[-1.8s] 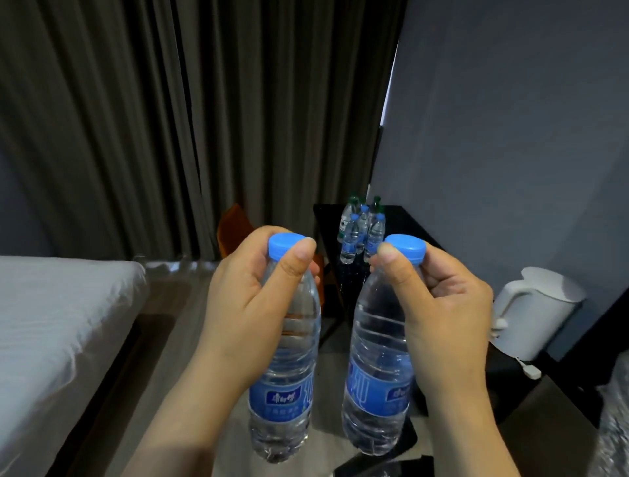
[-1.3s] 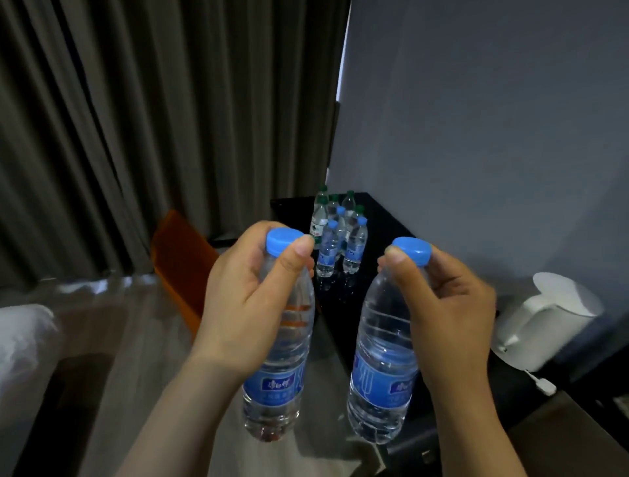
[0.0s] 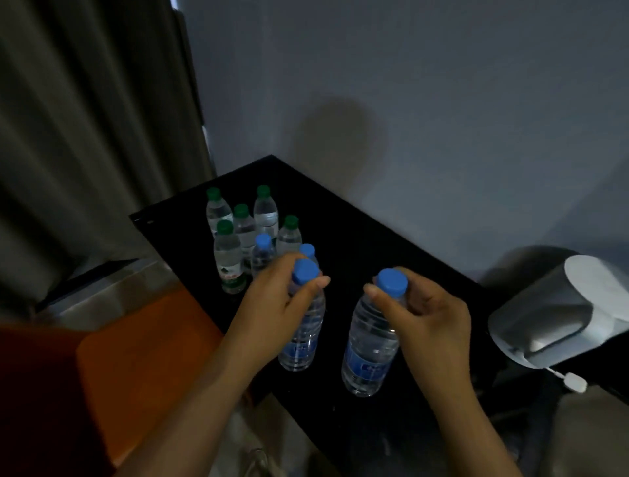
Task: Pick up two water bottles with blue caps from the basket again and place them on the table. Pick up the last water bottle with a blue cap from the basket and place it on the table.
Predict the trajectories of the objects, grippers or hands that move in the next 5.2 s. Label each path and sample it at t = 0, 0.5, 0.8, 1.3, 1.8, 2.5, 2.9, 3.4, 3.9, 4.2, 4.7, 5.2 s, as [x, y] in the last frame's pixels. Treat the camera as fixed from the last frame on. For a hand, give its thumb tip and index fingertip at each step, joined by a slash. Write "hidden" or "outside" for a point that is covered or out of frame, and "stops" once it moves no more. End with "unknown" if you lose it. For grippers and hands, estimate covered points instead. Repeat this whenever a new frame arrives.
blue-capped water bottle: [303, 320] [308, 299] [316, 297] [318, 299] [320, 297] [319, 297] [321, 299] [324, 302] hidden hidden hidden hidden
blue-capped water bottle: [374, 334] [356, 340] [352, 337] [350, 328] [344, 318] [346, 323] [346, 323] [346, 323] [346, 323] hidden hidden hidden
left hand: [323, 278]/[315, 267] [327, 276]/[324, 268] [330, 282]/[331, 270] [326, 287]/[329, 276] [328, 288]/[332, 276] [327, 286]/[331, 275] [337, 285]/[344, 260] [423, 400]/[439, 376] outside outside unknown
right hand: [370, 288]/[376, 281] [349, 296]/[355, 289] [351, 304]/[356, 295] [348, 299]/[354, 286] [341, 298]/[348, 282] [352, 319]/[360, 304] [380, 355]/[391, 351] [463, 457]/[485, 442] outside unknown

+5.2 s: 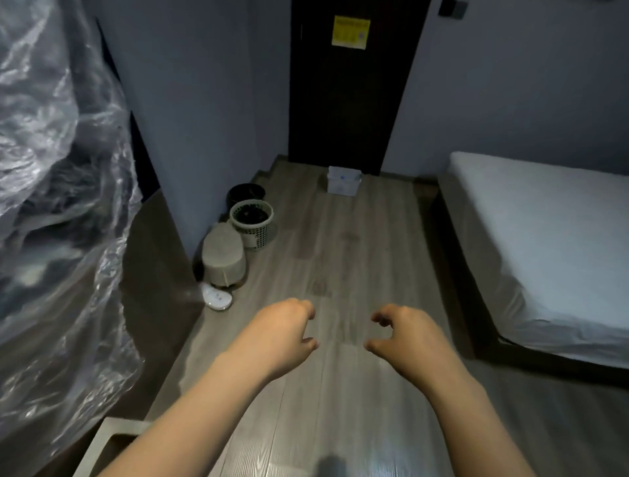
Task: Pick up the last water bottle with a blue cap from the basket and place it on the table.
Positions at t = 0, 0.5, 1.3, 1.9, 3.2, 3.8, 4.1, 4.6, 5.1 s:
left hand: [322, 331]/[314, 307] [355, 232]/[348, 222] [351, 148]/[348, 143] [357, 116]/[354, 114] [343, 94]/[340, 94] [333, 105]/[331, 107] [328, 121]/[327, 123] [324, 150]/[322, 151] [326, 168]/[324, 168]
right hand: [365, 340]/[370, 313] [387, 242]/[391, 229] [375, 158]/[379, 153] [376, 124]/[379, 123] [359, 101]/[360, 101] [349, 112]/[351, 113] [346, 125]/[348, 127] [343, 157]/[345, 158] [341, 175]/[343, 176]

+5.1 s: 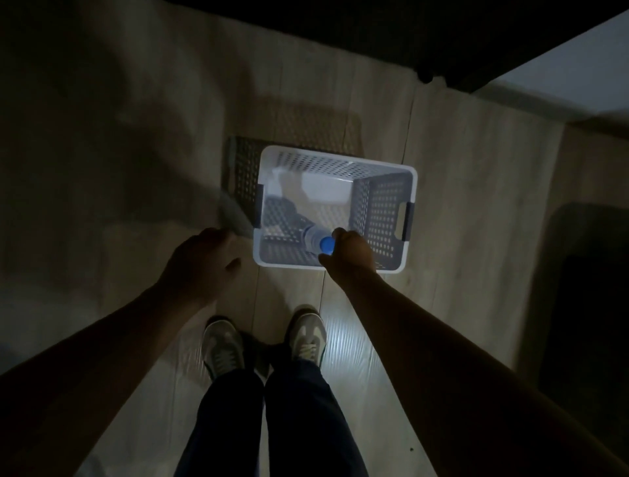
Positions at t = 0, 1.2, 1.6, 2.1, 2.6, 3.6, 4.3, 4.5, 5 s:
small blue-capped water bottle: [318, 241] [347, 240] hidden hidden hidden hidden hidden hidden hidden
left hand: [241, 256]/[234, 237] [176, 294]/[165, 240] unknown
right hand: [322, 254]/[334, 236] [348, 260]/[379, 225] unknown

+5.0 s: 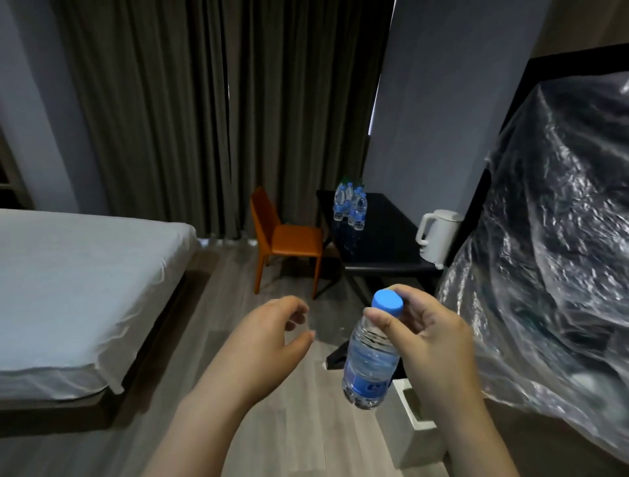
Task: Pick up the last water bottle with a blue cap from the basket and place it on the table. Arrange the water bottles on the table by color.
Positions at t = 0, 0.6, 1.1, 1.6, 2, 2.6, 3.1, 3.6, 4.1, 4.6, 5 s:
small blue-capped water bottle: [372, 352] [318, 228] [320, 197] [306, 173] [314, 174] [331, 182] [333, 189] [341, 202] [343, 206] stops
left hand: [316, 325]/[315, 303] [293, 227]/[293, 219] [300, 195]/[301, 190] [294, 175]/[296, 171] [302, 174]/[304, 171] [319, 178]/[321, 176] [328, 181]/[332, 181] [336, 188]/[340, 186] [342, 190]/[347, 187] stops
right hand: [367, 314]/[375, 300] [317, 211]/[322, 205] [318, 187]/[323, 182] [307, 166]/[311, 164] [315, 169]/[318, 165] [333, 180]/[335, 175] [335, 189]/[341, 185] [342, 201]/[348, 199] [344, 205]/[350, 204] stops

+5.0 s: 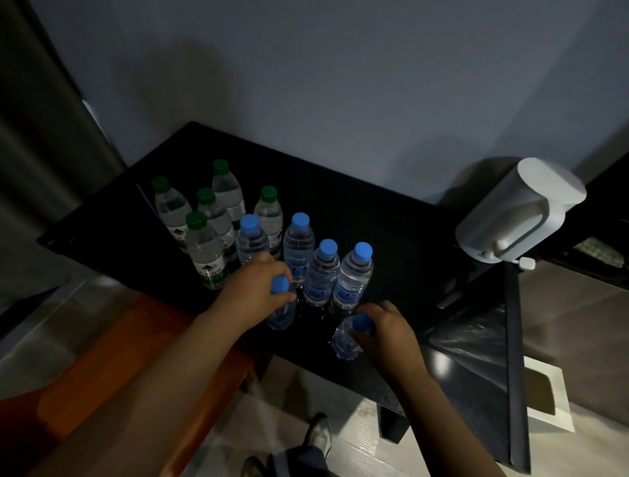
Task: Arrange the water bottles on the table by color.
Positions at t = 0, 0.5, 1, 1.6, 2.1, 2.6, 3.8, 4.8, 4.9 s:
small blue-capped water bottle: [350, 337] [370, 333] [451, 310] [484, 265] [455, 218] [457, 198] [446, 192] stops
blue-capped water bottle: [281, 304] [300, 315] [379, 301] [421, 243] [402, 195] [404, 181] [398, 186] [421, 179] [424, 179]
left hand: [293, 295]/[290, 281] [316, 301]/[318, 289] [415, 286]/[418, 275] [461, 215]/[464, 204] [432, 163]/[431, 155] [430, 150]/[424, 144] [421, 159]/[412, 153] [446, 154]/[440, 148] [448, 154]/[443, 147]
right hand: [350, 332]/[352, 312] [378, 324]/[381, 310] [471, 294]/[479, 279] [506, 229]/[523, 227] [470, 184]/[487, 184] [470, 169]/[483, 168] [454, 168]/[466, 169] [458, 209]/[461, 213] [457, 212]/[460, 216]

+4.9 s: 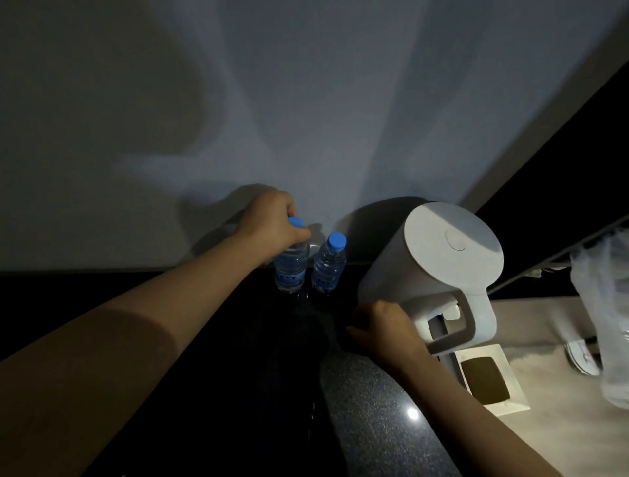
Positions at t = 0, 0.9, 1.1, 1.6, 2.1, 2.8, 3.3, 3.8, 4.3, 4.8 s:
blue-capped water bottle: outside outside outside outside outside outside outside outside outside [133, 409]
blue-capped water bottle: outside outside outside outside outside outside outside outside outside [245, 367]
left hand: [304, 234]/[294, 225] [315, 231]/[297, 219] [304, 236]/[286, 216] [285, 323]/[270, 302] outside/[178, 439] outside outside outside outside [86, 432]/[68, 420]
right hand: [349, 322]/[355, 321] [346, 331]/[354, 327] [352, 338]/[359, 336] [369, 395]/[365, 384] outside/[286, 469] outside outside outside outside [211, 373]/[221, 343]

